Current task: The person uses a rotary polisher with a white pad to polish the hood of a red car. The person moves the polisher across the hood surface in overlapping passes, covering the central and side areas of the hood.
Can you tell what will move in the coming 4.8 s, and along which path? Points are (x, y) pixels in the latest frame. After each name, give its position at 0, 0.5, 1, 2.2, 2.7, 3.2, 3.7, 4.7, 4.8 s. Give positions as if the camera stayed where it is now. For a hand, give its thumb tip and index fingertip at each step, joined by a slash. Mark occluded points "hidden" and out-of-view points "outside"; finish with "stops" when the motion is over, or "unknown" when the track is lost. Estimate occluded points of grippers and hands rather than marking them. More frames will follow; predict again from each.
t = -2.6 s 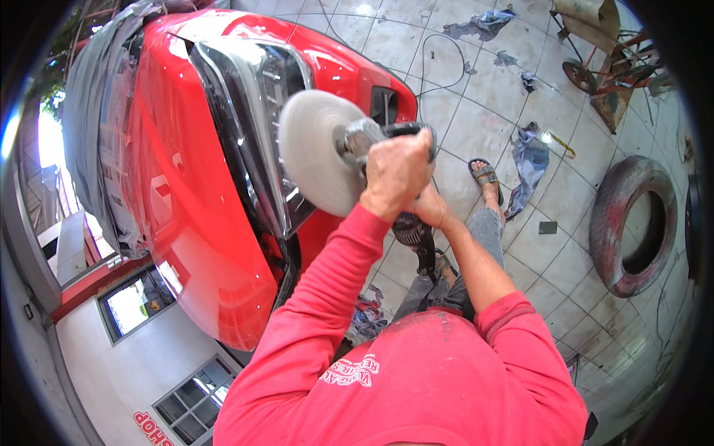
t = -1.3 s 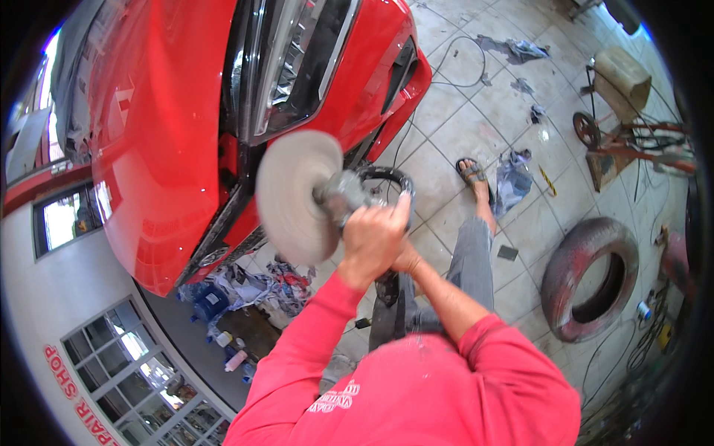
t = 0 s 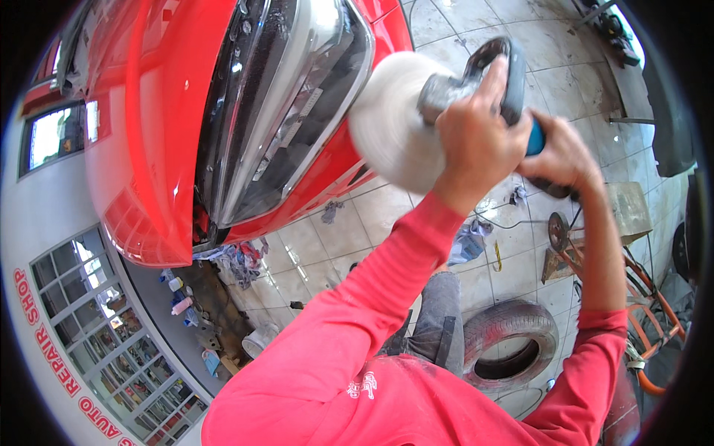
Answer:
rotary polisher with white pad: (446, 103) (449, 65) (450, 92) (334, 242) (304, 248) (404, 175) (360, 241) (181, 117) (198, 188)
left hand: (516, 114)/(496, 64) (520, 57)/(489, 15) (514, 91)/(495, 52) (361, 287)/(360, 266) (327, 291)/(341, 279) (426, 240)/(428, 234) (355, 341)/(373, 327) (200, 189)/(189, 124) (215, 250)/(190, 205)
right hand: (515, 168)/(519, 124) (528, 118)/(526, 78) (512, 152)/(517, 115) (369, 281)/(387, 250) (315, 271)/(325, 249) (379, 222)/(393, 204) (369, 308)/(377, 270) (288, 224)/(309, 210) (289, 265)/(310, 245)

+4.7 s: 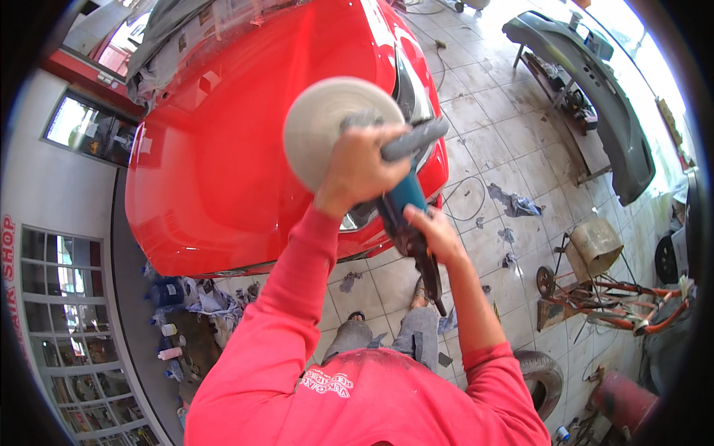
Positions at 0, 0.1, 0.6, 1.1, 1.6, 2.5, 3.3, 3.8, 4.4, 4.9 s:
rotary polisher with white pad: (366, 132) (355, 177) (374, 139) (240, 282) (235, 281) (179, 279) (211, 303) (199, 333) (212, 346) (217, 335)
left hand: (399, 159)/(404, 131) (387, 198)/(391, 165) (413, 175)/(415, 150) (241, 318)/(230, 292) (233, 325)/(221, 296) (170, 312)/(164, 293) (208, 338)/(201, 314) (196, 361)/(188, 347) (227, 383)/(228, 380) (242, 388)/(246, 388)
right hand: (402, 213)/(399, 220) (394, 245)/(393, 248) (429, 217)/(427, 223) (312, 346)/(322, 318) (313, 341)/(322, 322) (229, 339)/(246, 328) (259, 329)/(272, 319) (229, 343)/(235, 333) (217, 366)/(224, 353) (219, 354)/(229, 339)

